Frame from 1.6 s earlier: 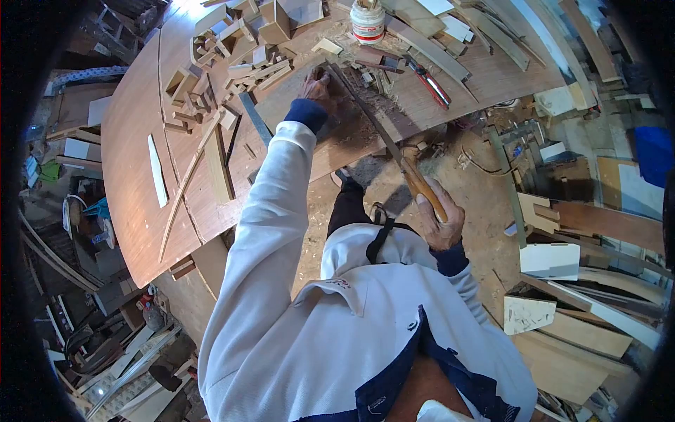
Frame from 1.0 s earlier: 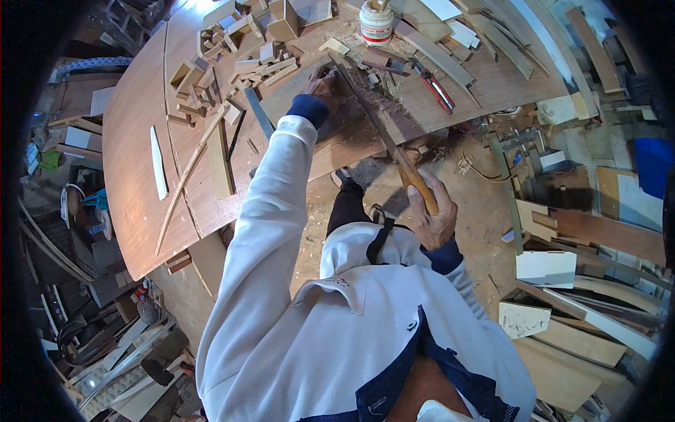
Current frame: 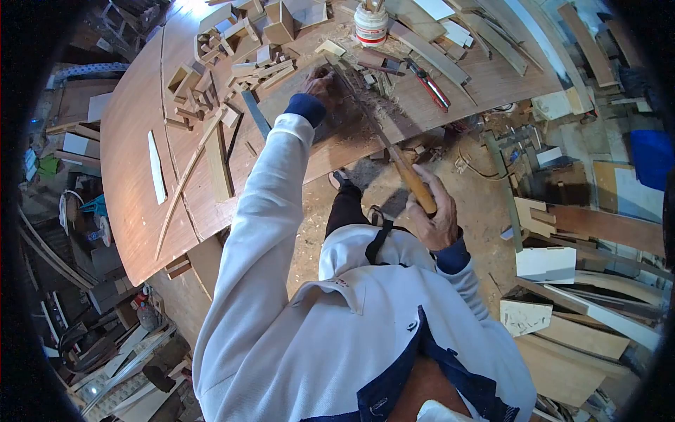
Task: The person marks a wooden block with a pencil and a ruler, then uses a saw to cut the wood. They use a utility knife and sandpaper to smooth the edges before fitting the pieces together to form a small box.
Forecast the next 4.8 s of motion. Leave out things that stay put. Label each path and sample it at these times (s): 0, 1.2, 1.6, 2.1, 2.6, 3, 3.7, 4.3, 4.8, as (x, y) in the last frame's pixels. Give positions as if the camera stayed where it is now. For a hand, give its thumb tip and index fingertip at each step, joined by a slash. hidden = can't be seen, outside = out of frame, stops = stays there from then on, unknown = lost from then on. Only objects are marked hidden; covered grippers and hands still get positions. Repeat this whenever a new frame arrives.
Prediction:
hand saw with wooden handle: (381, 135) (381, 132) (382, 134) (378, 129) (378, 131) (377, 127) (379, 130) (370, 112) (378, 125)
left hand: (337, 101)/(334, 72) (340, 103)/(333, 83) (330, 98)/(333, 84) stops
right hand: (414, 195)/(419, 170) (410, 184)/(416, 162) (412, 187)/(417, 165) (409, 179)/(413, 160) (409, 177)/(412, 162) (407, 170)/(409, 153) (411, 174)/(412, 157) (404, 158)/(406, 143) (417, 176)/(419, 159)

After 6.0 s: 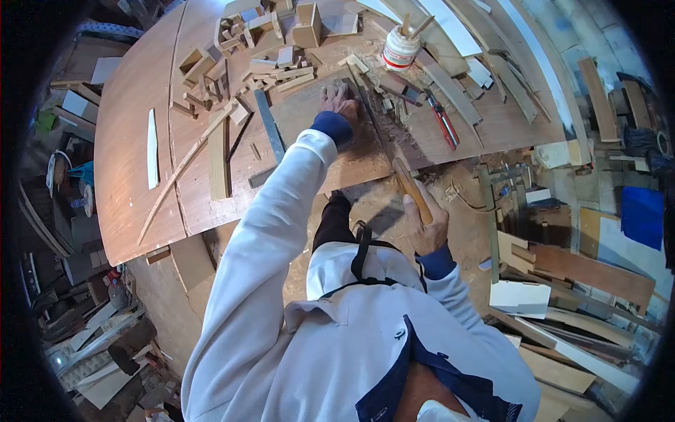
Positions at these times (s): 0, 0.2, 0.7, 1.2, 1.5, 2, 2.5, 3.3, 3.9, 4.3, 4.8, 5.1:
hand saw with wooden handle: (386, 146) (381, 135) (397, 160) (398, 160) (395, 149) (397, 143) (388, 137) (384, 135) (386, 132) (394, 150) (389, 138) (391, 140)
left hand: (353, 122)/(350, 110) (348, 117)/(348, 92) (349, 114)/(345, 97) (348, 108)/(344, 100) (350, 110)/(343, 97) (347, 102)/(341, 96) (351, 104)/(344, 102) (349, 96)/(346, 93) (350, 100)/(344, 98) (351, 105)/(346, 105) (349, 109)/(344, 100) (347, 105)/(346, 95)
right hand: (411, 198)/(415, 179) (409, 188)/(413, 171) (423, 213)/(426, 195) (422, 208)/(425, 190) (414, 199)/(419, 180) (409, 193)/(418, 173) (405, 186)/(410, 170) (408, 183)/(410, 168) (412, 185)/(414, 166) (420, 200)/(422, 182) (419, 188)/(419, 172) (420, 197)/(423, 178)

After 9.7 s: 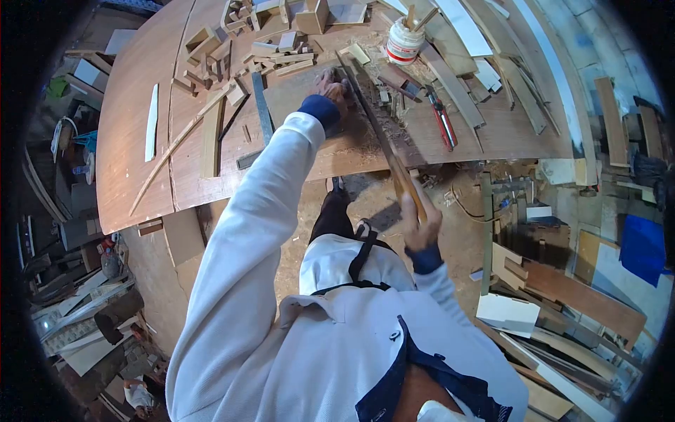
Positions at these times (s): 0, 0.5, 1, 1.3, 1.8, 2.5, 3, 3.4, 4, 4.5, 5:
hand saw with wooden handle: (383, 138) (374, 122) (375, 122) (384, 150) (383, 141) (377, 132) (384, 144) (365, 110) (385, 120) (388, 109) (373, 86)
small rectangular plywood piece: (340, 80) (340, 80) (339, 81) (339, 81) (339, 81) (340, 83) (341, 82) (341, 83) (332, 75) (339, 81) (325, 79)
left hand: (350, 93)/(340, 87) (347, 94)/(340, 83) (346, 85)/(341, 86) (347, 90)/(341, 86) (349, 95)/(340, 90) (348, 97)/(343, 96) (347, 102)/(346, 89) (343, 104)/(349, 87) (342, 100)/(338, 55) (337, 94)/(337, 75) (319, 80)/(320, 75)
right hand: (409, 196)/(413, 178) (404, 177)/(406, 162) (400, 175)/(403, 160) (412, 211)/(415, 194) (413, 199)/(414, 183) (398, 186)/(401, 168) (411, 208)/(414, 189) (381, 154)/(385, 139) (407, 175)/(414, 159) (395, 166)/(406, 146) (366, 144)/(382, 116)

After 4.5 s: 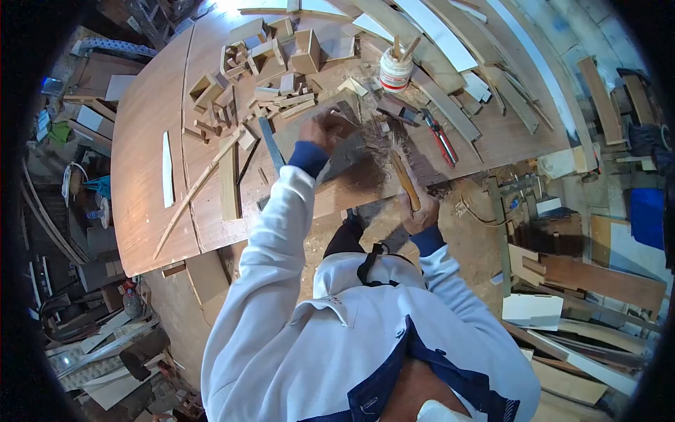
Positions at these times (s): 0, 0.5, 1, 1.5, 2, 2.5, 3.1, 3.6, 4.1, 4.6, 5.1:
hand saw with wooden handle: (389, 139) (373, 119) (367, 111) (370, 117) stops
small rectangular plywood piece: (342, 118) (329, 120) (325, 117) (349, 138) (357, 140) (356, 138) (311, 150) (307, 157) (300, 157) (294, 154) (301, 147)
red utility knife: (441, 138) (441, 138) (441, 138) (441, 138) (435, 127) (437, 131) (347, 144) (321, 138) (299, 137) (301, 123) (303, 125)
left hand: (341, 131)/(339, 113) (324, 122)/(324, 117) (321, 125)/(322, 120) (322, 155)/(315, 130) (358, 151)/(356, 144) (353, 150)/(347, 142) (302, 163)/(305, 146) (296, 182)/(292, 151) (302, 155)/(303, 163) (290, 149)/(299, 146) (301, 140)/(305, 145)
right hand: (403, 192)/(410, 172) (375, 175)/(385, 148) (371, 151)/(382, 138) (356, 125)/(353, 126) (430, 132)/(433, 129) (434, 141)/(446, 134) (345, 162)/(346, 152) (321, 148)/(327, 154) (309, 152)/(314, 161) (324, 129)/(331, 122) (358, 113)/(368, 96)

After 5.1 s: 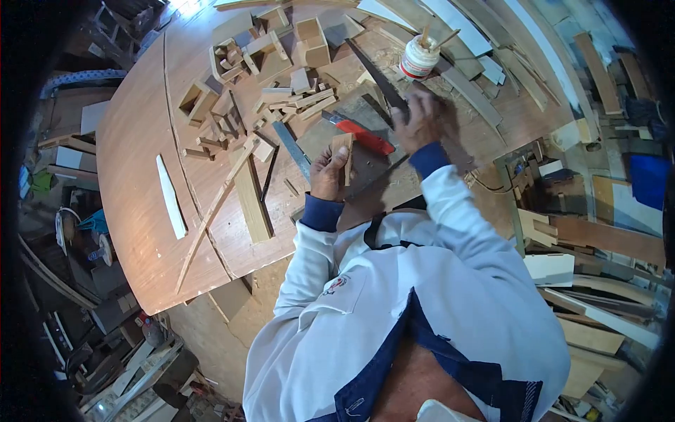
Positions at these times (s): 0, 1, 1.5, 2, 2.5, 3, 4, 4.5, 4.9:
small rectangular plywood piece: (343, 155) (343, 141) (349, 141) (339, 143) (355, 151) (361, 161) (353, 134) (342, 128) (356, 125)
reddish-brown sandpaper block: (422, 98) (377, 95) (373, 128) (392, 126) (385, 115) (377, 121) (369, 139) (392, 137) (399, 148)
left hand: (341, 147)/(346, 151) (337, 132)/(351, 133) (344, 129)/(350, 135) (340, 130)/(344, 142) (354, 140)/(366, 149) (363, 150)/(374, 159) (356, 127)/(357, 121) (337, 115)/(335, 118) (352, 118)/(342, 115)
right hand: (395, 110)/(404, 91) (378, 105)/(373, 85) (386, 119)/(370, 120) (401, 127)/(388, 126) (394, 118)/(386, 108) (385, 136)/(380, 116) (380, 153)/(378, 131) (395, 154)/(392, 131) (411, 148)/(408, 130)

